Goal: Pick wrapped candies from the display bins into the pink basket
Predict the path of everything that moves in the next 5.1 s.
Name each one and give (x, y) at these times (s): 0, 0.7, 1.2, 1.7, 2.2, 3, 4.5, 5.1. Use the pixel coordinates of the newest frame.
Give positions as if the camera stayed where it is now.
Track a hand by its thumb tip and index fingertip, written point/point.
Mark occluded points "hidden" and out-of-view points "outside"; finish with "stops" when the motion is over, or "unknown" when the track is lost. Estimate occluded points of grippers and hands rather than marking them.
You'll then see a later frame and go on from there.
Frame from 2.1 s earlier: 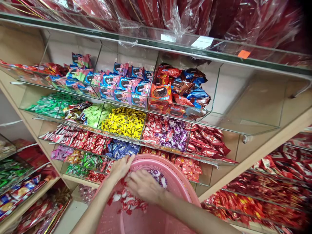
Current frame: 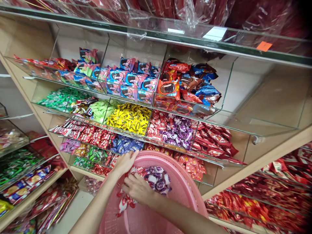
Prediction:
red and white wrapped candy: hidden hidden hidden (150, 146) (128, 181) hidden hidden hidden
right hand: (125, 189)/(126, 189) (142, 156)/(140, 153) (148, 132)/(152, 130) (149, 148)/(151, 145) (125, 187)/(128, 179) (152, 143)/(152, 138) (135, 182)/(139, 173) (124, 186)/(129, 178)

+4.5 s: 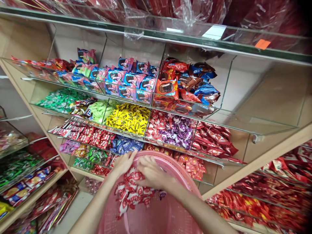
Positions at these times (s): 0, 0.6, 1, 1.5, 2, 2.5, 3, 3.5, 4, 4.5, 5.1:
right hand: (135, 183)/(139, 173) (124, 187)/(129, 178) (148, 143)/(149, 146) (146, 136)/(150, 132) (150, 134)/(153, 132) (137, 180)/(138, 176) (131, 182)/(133, 176) (129, 184)/(132, 175) (156, 161)/(154, 156) (162, 132)/(169, 134) (155, 145)/(161, 148)

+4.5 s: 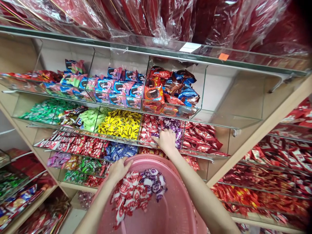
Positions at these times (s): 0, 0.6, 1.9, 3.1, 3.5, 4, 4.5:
right hand: (154, 135)/(161, 136) (148, 148)/(154, 150) (153, 138)/(156, 139) (149, 169)/(151, 165) (151, 170)/(152, 166) (150, 171)/(152, 163) (167, 143)/(171, 140)

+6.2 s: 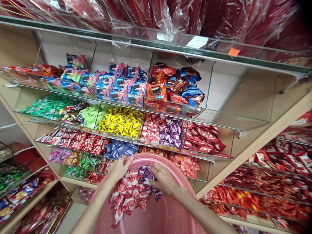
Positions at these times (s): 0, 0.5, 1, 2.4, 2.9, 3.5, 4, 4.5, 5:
purple and white wrapped candy: hidden hidden hidden (173, 138) (159, 182) hidden hidden hidden hidden
right hand: (151, 180)/(150, 175) (145, 182)/(145, 175) (143, 180)/(147, 172) (169, 140)/(176, 141) (159, 184)/(162, 179) (159, 177)/(158, 175) (158, 169)/(163, 167) (178, 143)/(183, 145) (176, 142)/(177, 141)

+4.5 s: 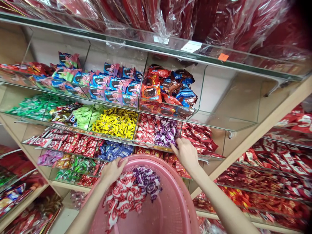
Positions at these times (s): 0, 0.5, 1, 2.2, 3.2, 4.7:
right hand: (172, 144)/(178, 146) (171, 143)/(172, 142) unknown

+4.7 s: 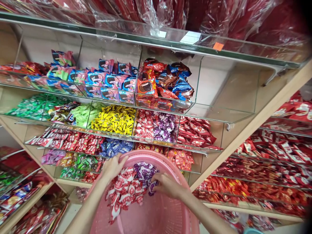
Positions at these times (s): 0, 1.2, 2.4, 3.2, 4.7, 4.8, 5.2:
purple and white wrapped candy: (153, 185) (148, 190) hidden hidden hidden hidden hidden
right hand: (154, 188)/(151, 185) (152, 190)/(150, 191) (168, 132)/(166, 132) (150, 185)/(150, 181) (157, 137)/(161, 134) (157, 137)/(161, 134) (159, 134)/(165, 133)

